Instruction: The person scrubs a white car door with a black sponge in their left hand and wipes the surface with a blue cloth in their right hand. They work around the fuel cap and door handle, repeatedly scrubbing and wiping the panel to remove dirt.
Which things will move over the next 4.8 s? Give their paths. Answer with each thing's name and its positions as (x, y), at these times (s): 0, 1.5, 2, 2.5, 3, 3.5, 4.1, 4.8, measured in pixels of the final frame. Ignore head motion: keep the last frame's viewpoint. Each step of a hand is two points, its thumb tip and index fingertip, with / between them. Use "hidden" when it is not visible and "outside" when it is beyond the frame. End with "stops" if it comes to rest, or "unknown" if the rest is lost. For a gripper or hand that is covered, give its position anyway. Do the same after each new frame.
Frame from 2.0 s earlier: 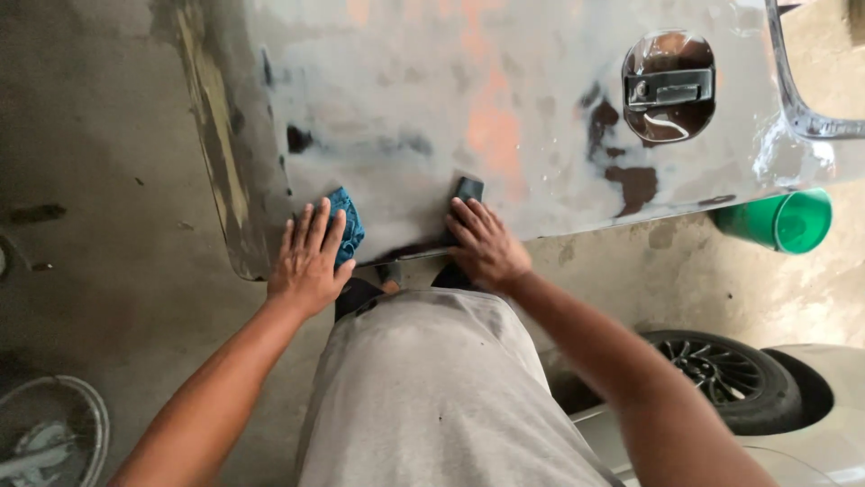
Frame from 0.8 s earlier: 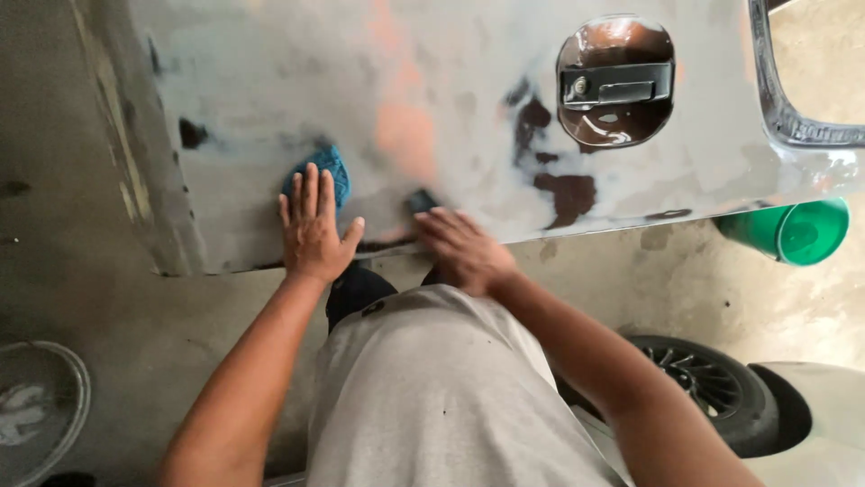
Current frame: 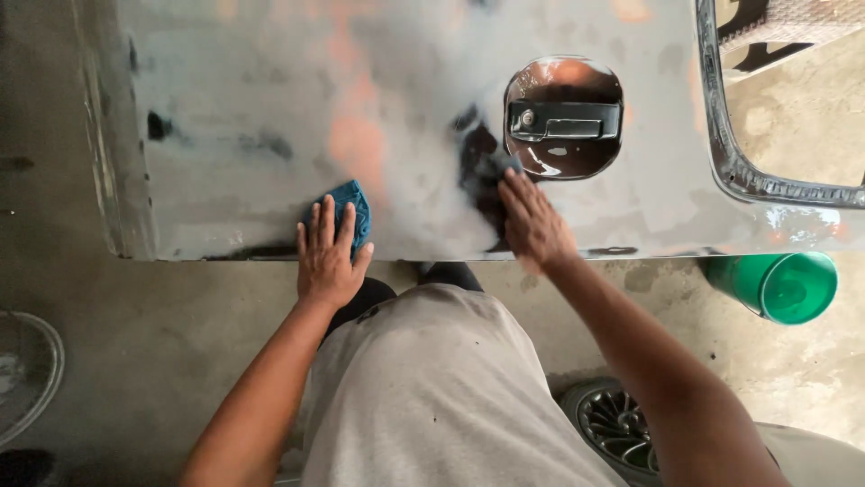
blue cloth: (345, 219) (185, 205) (187, 204) (183, 202) (183, 205) (182, 203) (184, 202) (343, 124)
black sanding sponge: (511, 177) (376, 138) (396, 183) (324, 215) (268, 196) (362, 120) (416, 118) (487, 140)
left hand: (369, 246)/(348, 204) (197, 236)/(183, 191) (199, 236)/(184, 189) (199, 233)/(182, 187) (196, 234)/(181, 187) (197, 232)/(180, 186) (199, 231)/(181, 185) (360, 163)/(356, 112)
right hand: (505, 224)/(500, 186) (338, 183)/(364, 139) (364, 222)/(387, 182) (323, 263)/(323, 221) (264, 253)/(259, 202) (334, 175)/(352, 125) (382, 167)/(401, 121) (461, 170)/(487, 132)

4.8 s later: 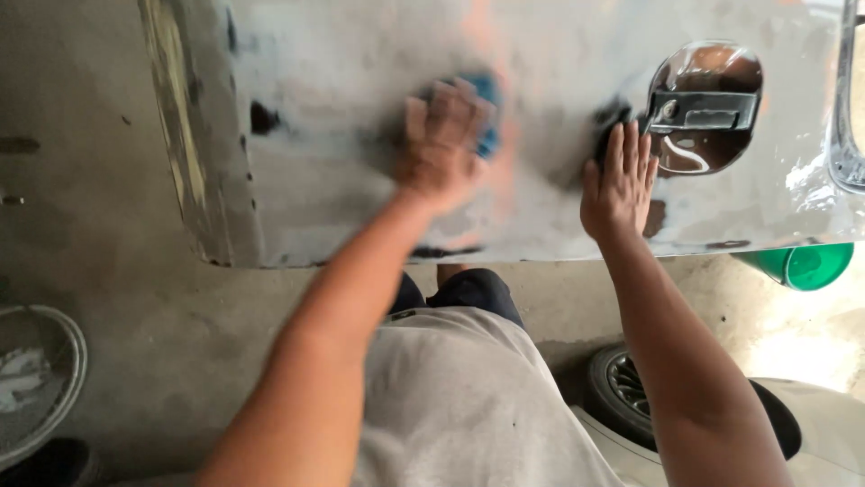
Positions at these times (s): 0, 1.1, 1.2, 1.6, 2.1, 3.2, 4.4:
blue cloth: (464, 116) (291, 193) (290, 192) (290, 190) (290, 191) (295, 190) (335, 218)
black sanding sponge: (623, 135) (422, 230) (495, 206) (368, 221) (484, 157) (556, 188) (439, 239)
left hand: (479, 160)/(482, 104) (319, 223)/(292, 178) (318, 223)/(292, 177) (317, 220)/(294, 176) (318, 220)/(292, 176) (320, 220)/(295, 176) (359, 244)/(335, 205)
right hand: (589, 167)/(620, 127) (419, 294)/(417, 242) (484, 259)/(484, 214) (373, 283)/(360, 233) (452, 221)/(465, 165) (519, 235)/(536, 186) (451, 299)/(433, 254)

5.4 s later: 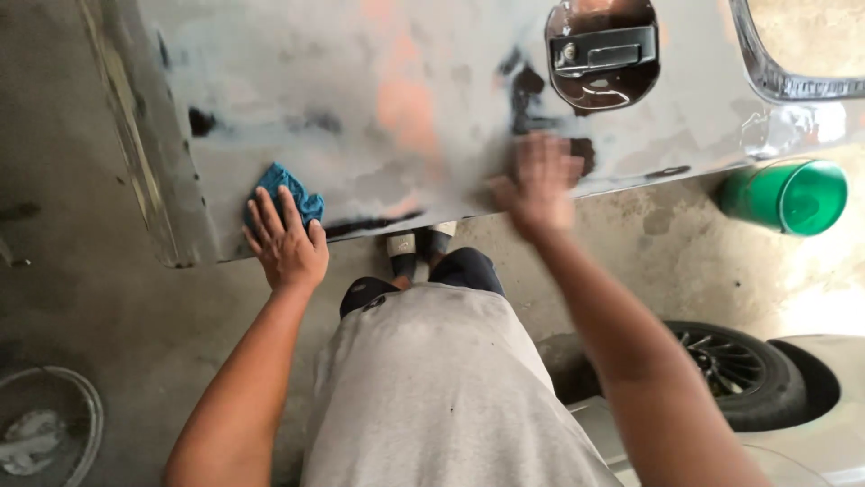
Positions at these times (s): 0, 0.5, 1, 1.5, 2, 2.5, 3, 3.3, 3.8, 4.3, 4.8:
blue cloth: (285, 200) (306, 191) (518, 117) (619, 155) (729, 138) (619, 95) stops
black sanding sponge: (538, 149) (634, 140) (698, 122) (705, 140) (807, 107) (669, 142) (665, 119) (794, 118) (715, 144) (679, 141) (757, 98)
left hand: (315, 219)/(281, 185) (330, 211)/(295, 177) (540, 156)/(521, 111) (626, 185)/(626, 143) (731, 172)/(746, 136) (639, 113)/(619, 78) stops
right hand: (496, 179)/(530, 136) (581, 181)/(608, 136) (674, 171)/(688, 125) (694, 188)/(692, 144) (770, 139)/(795, 106) (667, 198)/(665, 149) (658, 174)/(668, 125) (753, 168)/(765, 127) (710, 193)/(709, 149) (674, 191)/(674, 140) (716, 144)/(744, 95)

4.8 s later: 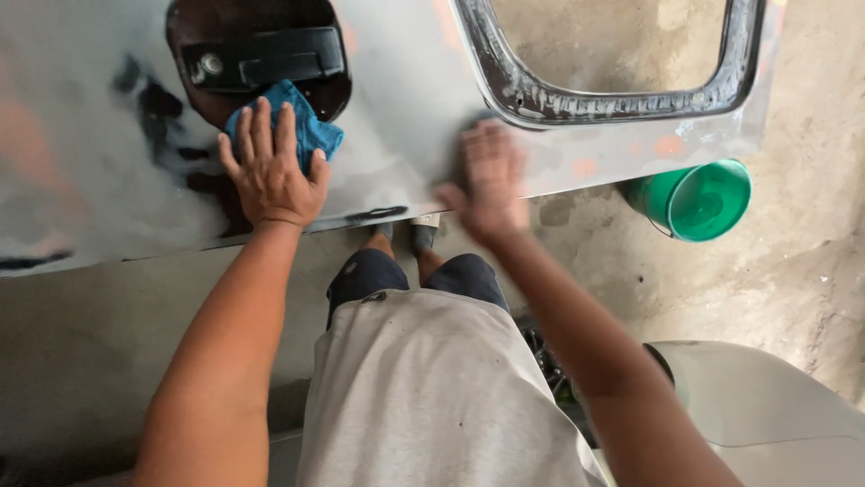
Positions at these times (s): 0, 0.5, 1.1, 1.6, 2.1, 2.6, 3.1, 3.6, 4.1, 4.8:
blue cloth: (286, 127) (289, 130) (290, 132) (290, 125) (289, 132) (288, 128) (288, 132) (292, 135) (286, 132) (185, 144)
black sanding sponge: (485, 133) (617, 144) (575, 148) (437, 180) (377, 198) (434, 139) (528, 139) (547, 160) (375, 189) (345, 161)
left hand: (319, 154)/(284, 107) (323, 156)/(289, 108) (319, 155)/(284, 108) (323, 153)/(287, 106) (319, 155)/(285, 107) (320, 156)/(285, 107) (319, 156)/(284, 108) (324, 161)/(288, 111) (318, 159)/(283, 112) (224, 165)/(163, 133)
right hand: (437, 187)/(474, 127) (559, 161)/(611, 136) (515, 196)/(550, 149) (437, 249)/(427, 189) (369, 262)/(372, 200) (408, 201)/(423, 142) (479, 178)/(518, 128) (519, 202)/(532, 156) (372, 250)/(355, 203) (352, 222)/(329, 172)

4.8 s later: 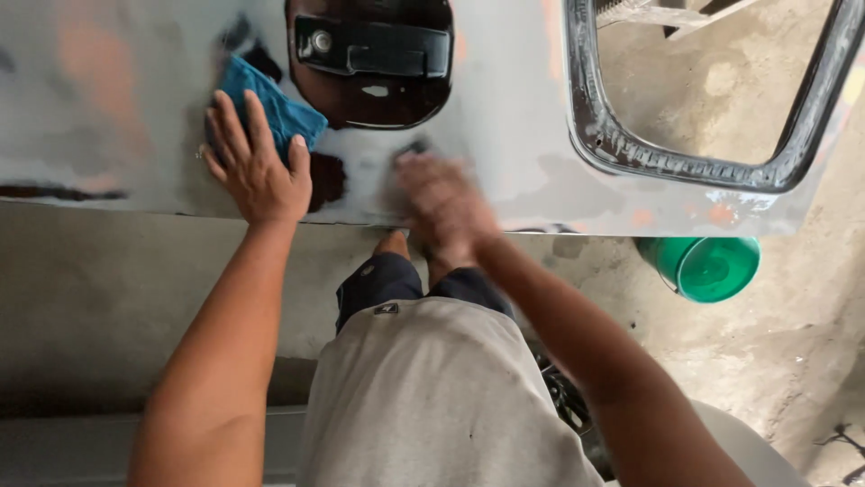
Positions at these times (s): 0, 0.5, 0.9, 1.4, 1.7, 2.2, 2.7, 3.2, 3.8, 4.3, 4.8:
blue cloth: (268, 110) (254, 104) (253, 103) (254, 105) (254, 105) (161, 126) (110, 138) (108, 140) (91, 130) (57, 155) (54, 155)
black sanding sponge: (418, 160) (403, 173) (515, 68) (577, 69) (341, 176) (473, 143) (537, 218) (221, 169) (170, 153) outside outside
left hand: (300, 138)/(249, 94) (292, 131)/(236, 88) (293, 131)/(237, 88) (293, 130)/(237, 87) (293, 137)/(239, 94) (197, 164)/(157, 109) (138, 177)/(97, 118) (141, 173)/(97, 114) (132, 175)/(87, 115) (102, 177)/(33, 136) (101, 180)/(37, 138)
right hand: (410, 221)/(399, 167) (396, 223)/(393, 165) (461, 116)/(492, 62) (512, 115)/(552, 61) (337, 246)/(328, 185) (413, 160)/(463, 124) (493, 201)/(546, 193) (206, 231)/(207, 168) (190, 211)/(178, 149) (175, 32)/outside outside

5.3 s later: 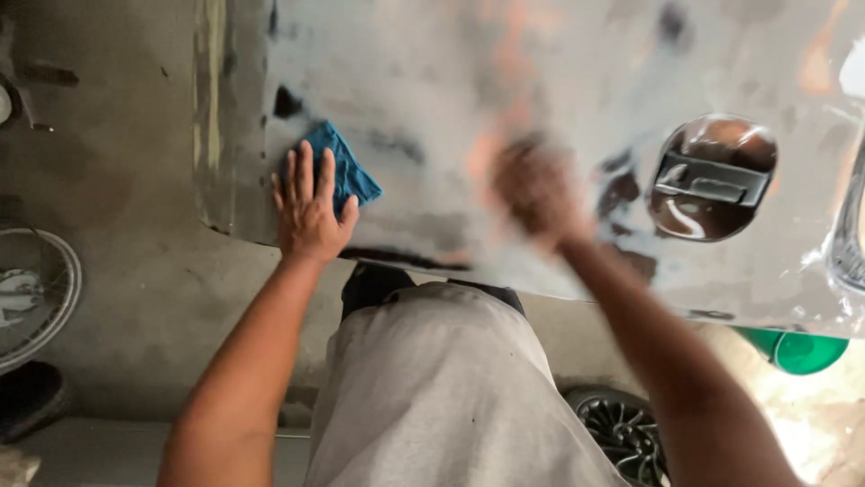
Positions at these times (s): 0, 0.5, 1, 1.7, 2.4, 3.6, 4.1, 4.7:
blue cloth: (334, 166) (322, 172) (325, 175) (328, 174) (551, 211) (540, 236) (587, 205) (619, 191)
black sanding sponge: (527, 153) (391, 204) (549, 88) (548, 119) (646, 221) (501, 219) (466, 254) (486, 246)
left hand: (354, 199)/(326, 152) (341, 209)/(321, 158) (343, 211)/(324, 160) (349, 207)/(328, 158) (546, 249)/(571, 197) (497, 227)/(497, 212) (463, 293)/(478, 254) (472, 298)/(495, 254)
right hand: (510, 212)/(518, 164) (389, 261)/(380, 217) (488, 124)/(530, 79) (493, 157)/(534, 109) (623, 246)/(641, 209) (514, 231)/(524, 204) (546, 230)/(568, 187) (576, 207)/(608, 167)

